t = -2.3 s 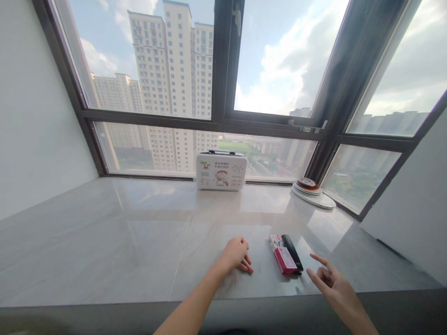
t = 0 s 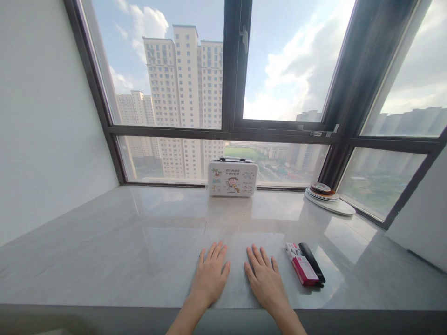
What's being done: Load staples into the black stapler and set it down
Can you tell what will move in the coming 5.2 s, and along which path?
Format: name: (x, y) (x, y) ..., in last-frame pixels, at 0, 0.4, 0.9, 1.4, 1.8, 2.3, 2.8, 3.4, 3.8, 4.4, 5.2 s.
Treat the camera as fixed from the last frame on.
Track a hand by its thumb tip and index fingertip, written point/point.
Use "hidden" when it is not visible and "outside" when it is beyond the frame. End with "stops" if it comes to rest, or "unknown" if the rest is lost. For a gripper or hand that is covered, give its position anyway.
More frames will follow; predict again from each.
black stapler: (312, 263) (312, 263) (312, 263) (312, 263) (312, 263) (312, 263) (309, 261) (237, 256) (256, 264) (256, 266) (251, 258)
red and white staple box: hidden hidden hidden hidden hidden hidden hidden hidden hidden (217, 267) (236, 283)
pink staple box: (305, 271) (305, 271) (305, 271) (305, 271) (305, 271) (305, 271) (303, 271) (227, 264) (219, 262) (192, 264) (186, 271)
pink staple box: (291, 250) (291, 250) (291, 250) (291, 250) (291, 250) (291, 250) (291, 250) (226, 245) (223, 246) (204, 251) (203, 251)
small white box: (297, 249) (297, 249) (297, 249) (297, 249) (297, 249) (297, 249) (296, 249) (231, 244) (227, 244) (224, 238) (224, 238)

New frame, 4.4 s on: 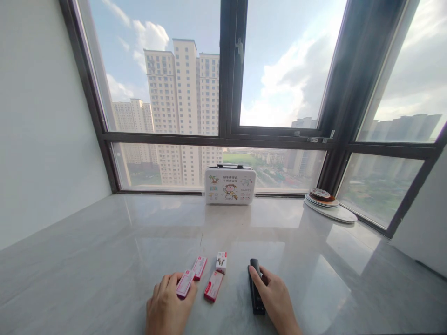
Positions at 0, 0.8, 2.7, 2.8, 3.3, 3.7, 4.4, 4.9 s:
black stapler: (256, 286) (251, 276) hidden (247, 272) (247, 275) (247, 275) (242, 276) (232, 274)
red and white staple box: (214, 286) (235, 304) (226, 298) (226, 298) (226, 299) (238, 298) stops
pink staple box: (185, 284) (178, 291) stops
left hand: (190, 281)/(186, 278) (235, 311)/(231, 292) unknown
right hand: (253, 268)/(253, 280) (253, 279)/(246, 270) unknown

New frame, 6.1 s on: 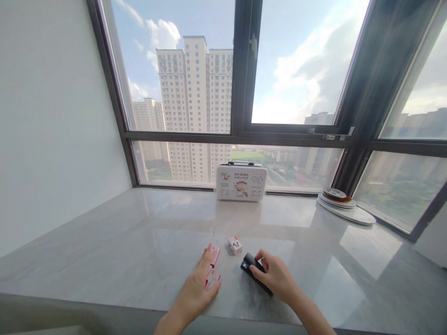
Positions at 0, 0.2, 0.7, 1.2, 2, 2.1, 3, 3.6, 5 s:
black stapler: (256, 274) (257, 275) (256, 270) (214, 263) (201, 259) stops
red and white staple box: (213, 282) hidden hidden hidden hidden hidden (190, 268) stops
pink staple box: (207, 278) hidden hidden hidden hidden hidden (180, 267) stops
pink staple box: (214, 256) (216, 252) (226, 246) (198, 249) (188, 245) stops
small white box: (235, 245) (235, 245) (237, 247) (207, 249) (196, 245) stops
left hand: (215, 281)/(216, 251) (224, 270)/(221, 248) (239, 260)/(240, 244) (205, 264)/(210, 250) (194, 259)/(198, 245) (194, 259)/(198, 245) (224, 277)/(231, 264) (239, 273)/(234, 254) (239, 274)/(235, 254)
right hand: (254, 267)/(257, 265) (254, 266)/(253, 263) (255, 260)/(251, 265) (214, 257)/(210, 252) (209, 254)/(206, 250) (218, 257)/(216, 253) (252, 278)/(250, 258) (248, 274)/(249, 255) (248, 274)/(249, 256)

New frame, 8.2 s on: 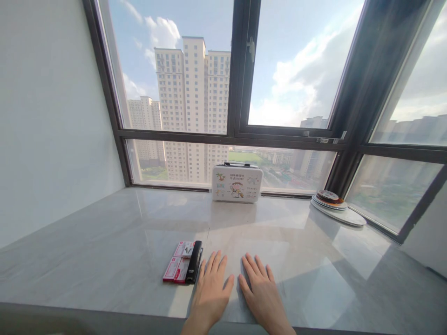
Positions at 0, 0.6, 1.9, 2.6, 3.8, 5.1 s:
black stapler: (194, 262) (194, 262) (219, 263) (249, 263) stops
red and white staple box: (182, 270) (182, 270) (182, 270) (182, 270) (250, 286) (252, 285)
right hand: (244, 277)/(242, 258) (244, 278)/(242, 258) (217, 262)/(214, 247) (271, 245)/(265, 244) (263, 280)/(264, 282) (251, 292)/(248, 288)

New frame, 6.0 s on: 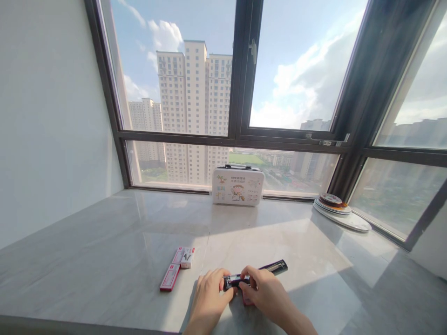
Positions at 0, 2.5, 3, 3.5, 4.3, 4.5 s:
black stapler: (254, 276) (274, 290) (277, 292) (265, 291) (247, 289) (247, 289)
red and white staple box: (249, 297) (249, 297) (259, 301) (235, 297) stops
pink staple box: (170, 277) (170, 277) (170, 277) (170, 277) (170, 278) (181, 290)
right hand: (243, 283)/(242, 281) (277, 287)/(272, 284) (278, 289)/(272, 284) unknown

